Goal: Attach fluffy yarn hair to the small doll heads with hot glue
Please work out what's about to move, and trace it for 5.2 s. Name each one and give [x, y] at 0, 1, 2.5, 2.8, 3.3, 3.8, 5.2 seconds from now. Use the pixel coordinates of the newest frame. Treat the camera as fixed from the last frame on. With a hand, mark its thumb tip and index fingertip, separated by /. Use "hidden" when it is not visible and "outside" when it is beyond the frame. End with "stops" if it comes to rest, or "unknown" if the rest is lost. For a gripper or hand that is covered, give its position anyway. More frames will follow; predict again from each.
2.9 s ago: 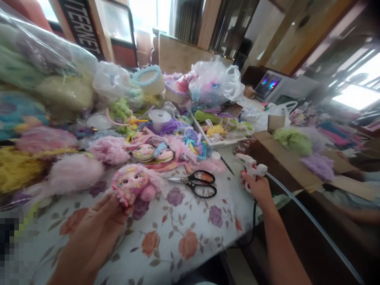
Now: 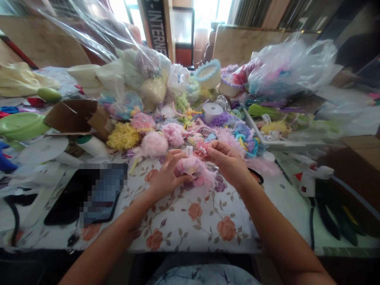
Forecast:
small pink hair ornament: [202, 150] [189, 148] [188, 154] [187, 155] [187, 158] stops
left hand: [193, 179]/[188, 158] [191, 176]/[187, 161] [193, 178]/[180, 160] [193, 178]/[180, 160] [193, 178]/[182, 156] [192, 177]/[186, 157] [192, 178]/[185, 158]
right hand: [208, 149]/[209, 152] [194, 149]/[197, 152] [193, 153]/[195, 157] [194, 154]/[196, 158] [194, 155]/[197, 160] [194, 157]/[196, 162] [193, 159]/[193, 162]

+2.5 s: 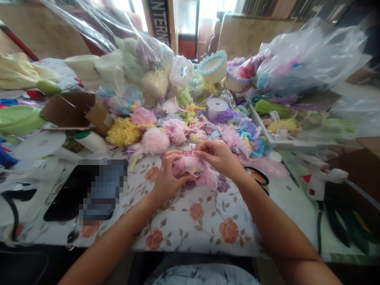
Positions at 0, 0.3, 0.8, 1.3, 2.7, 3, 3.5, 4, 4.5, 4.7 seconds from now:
right hand: [196, 152]/[198, 156] [196, 152]/[198, 157] [197, 154]/[200, 159] [196, 156]/[198, 161] [196, 158]/[196, 161] [196, 158]/[197, 160] [195, 159]/[195, 162] [196, 161]/[198, 164] stops

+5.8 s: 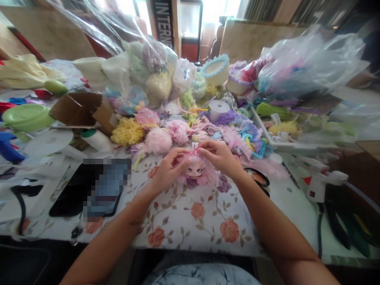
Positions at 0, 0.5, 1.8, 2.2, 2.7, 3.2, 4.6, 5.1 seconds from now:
left hand: [190, 161]/[190, 153] [190, 153]/[192, 153] [194, 153]/[197, 155] [191, 152]/[194, 155] [194, 152]/[195, 156] [194, 153]/[195, 154] [78, 94]/[76, 102] [125, 99]/[116, 86]

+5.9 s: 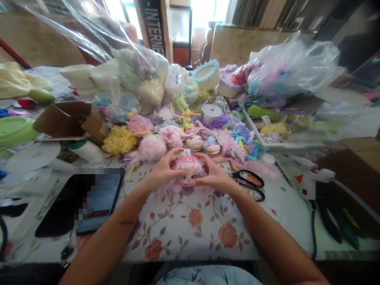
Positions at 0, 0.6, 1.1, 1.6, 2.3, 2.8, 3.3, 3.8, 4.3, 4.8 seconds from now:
pink-haired doll head: [188, 172] [194, 181] [192, 179] [193, 180] [192, 178] [192, 180] [192, 180] [193, 181] [194, 181] [195, 178]
small pink hair ornament: [187, 161] [193, 167] hidden hidden hidden hidden hidden hidden hidden hidden
left hand: [190, 172]/[184, 150] [191, 158]/[190, 157] [198, 163]/[194, 165] [195, 163]/[194, 165] [196, 160]/[194, 160] [207, 164]/[187, 165] [204, 158]/[190, 164] [204, 161]/[193, 165] [204, 157]/[192, 162] [204, 152]/[194, 159]
right hand: [191, 183]/[193, 155] [195, 187]/[198, 164] [194, 189]/[198, 163] [194, 189]/[197, 163] [195, 187]/[198, 163] [194, 186]/[197, 163] [194, 186]/[197, 163] [195, 187]/[197, 163] [197, 186]/[198, 161] [198, 185]/[199, 162]

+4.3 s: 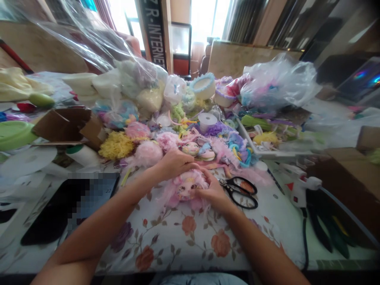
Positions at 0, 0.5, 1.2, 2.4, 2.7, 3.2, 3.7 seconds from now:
pink-haired doll head: [187, 187] [188, 185] [188, 186] [172, 174] [171, 174] [171, 171] [174, 172]
left hand: [198, 163]/[187, 169] [198, 159]/[188, 165] [202, 169]/[186, 171] [169, 174]/[170, 159] [172, 173]/[170, 160] [169, 158]/[158, 150] [218, 155]/[215, 152]
right hand: [191, 192]/[192, 168] [192, 192]/[194, 168] [191, 192]/[193, 170] [191, 180]/[189, 167] [191, 187]/[191, 173] [239, 129]/[235, 129] [267, 129]/[269, 133]

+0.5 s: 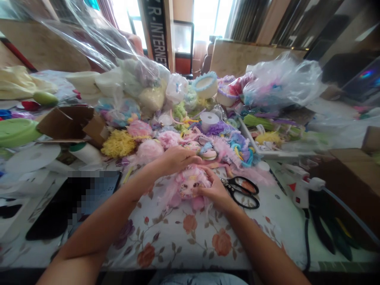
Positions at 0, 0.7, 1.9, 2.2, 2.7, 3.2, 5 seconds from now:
pink-haired doll head: [190, 184] [190, 185] [173, 173] [173, 173] [173, 169] [175, 171] [175, 171]
yellow-haired doll head: [268, 139] [268, 139] [268, 139] [268, 139] [268, 139] [268, 139] [203, 131]
left hand: [200, 158]/[190, 164] [204, 169]/[188, 170] [171, 173]/[172, 158] [174, 172]/[171, 159] [171, 157]/[159, 149] [220, 154]/[217, 151] [212, 117]/[207, 122]
right hand: [193, 191]/[195, 168] [192, 191]/[194, 169] [193, 180]/[190, 166] [193, 186]/[193, 173] [241, 128]/[237, 128] [270, 129]/[272, 133] [267, 160]/[265, 165]

